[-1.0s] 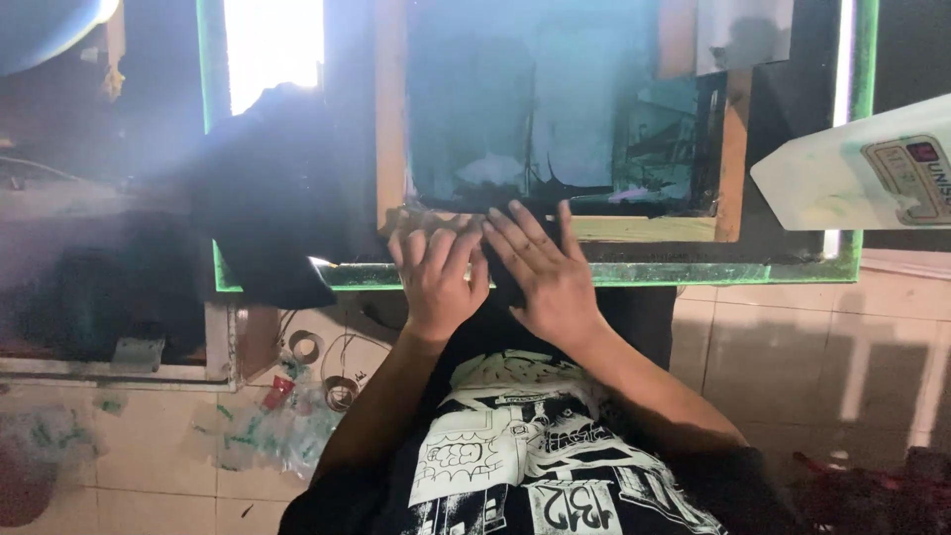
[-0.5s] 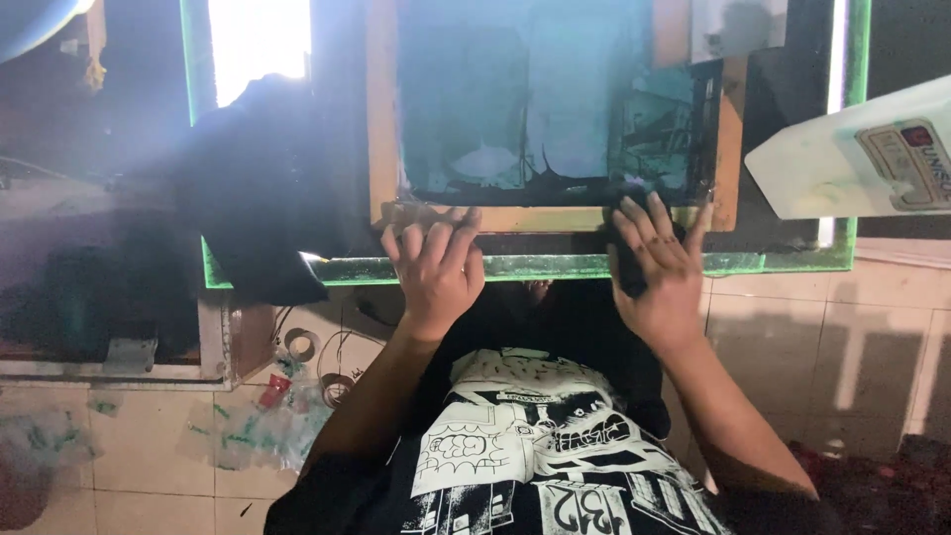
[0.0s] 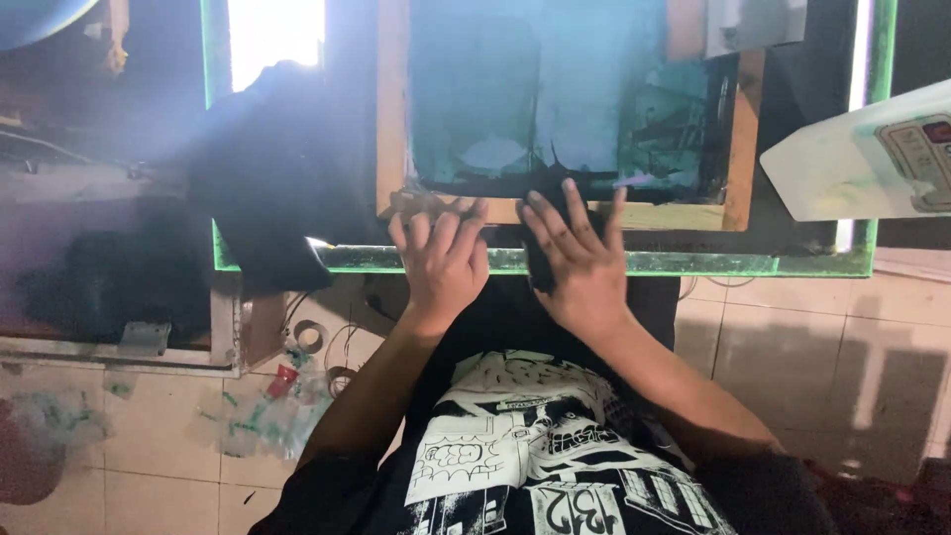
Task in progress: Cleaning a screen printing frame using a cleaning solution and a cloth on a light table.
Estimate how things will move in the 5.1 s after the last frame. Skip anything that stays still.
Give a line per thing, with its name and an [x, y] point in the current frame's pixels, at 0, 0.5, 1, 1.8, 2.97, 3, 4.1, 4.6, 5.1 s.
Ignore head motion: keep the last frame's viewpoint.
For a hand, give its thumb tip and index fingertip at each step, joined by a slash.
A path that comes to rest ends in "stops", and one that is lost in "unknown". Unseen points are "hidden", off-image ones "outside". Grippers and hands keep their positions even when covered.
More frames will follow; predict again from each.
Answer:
small black cleaning cloth: [553, 235] [540, 242] [679, 248] [670, 309] [704, 241] [710, 233] [555, 124] [559, 103] [569, 71]
left hand: [469, 226]/[483, 224] [467, 228]/[486, 215] [474, 225]/[490, 212] [542, 245]/[547, 217] [532, 225]/[536, 219] [532, 225]/[533, 221] [558, 227]/[536, 200] [558, 227]/[533, 206] [554, 223]/[530, 198]
right hand: [533, 261]/[520, 206] [526, 286]/[505, 211] [655, 251]/[669, 207] [651, 294]/[639, 284] [665, 236]/[677, 207] [670, 223]/[676, 197] [553, 163]/[551, 85] [558, 122]/[555, 45] [544, 116]/[557, 51]

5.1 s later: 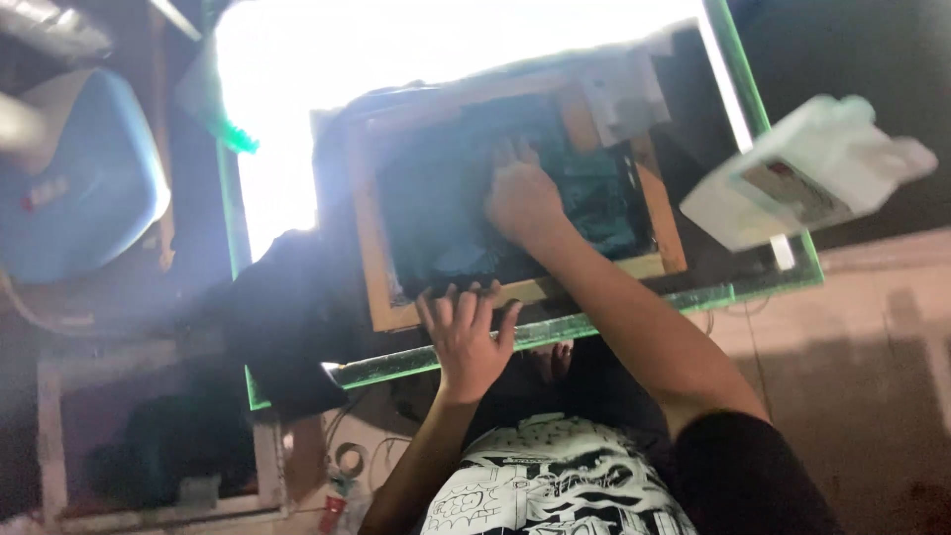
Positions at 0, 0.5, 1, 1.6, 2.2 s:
small black cleaning cloth: [508, 181] [513, 199] [507, 175] [508, 185] [516, 213]
right hand: [499, 219]/[495, 170] [519, 226]/[503, 180] [490, 198]/[492, 154] [514, 194]/[491, 149] [529, 223]/[503, 174]

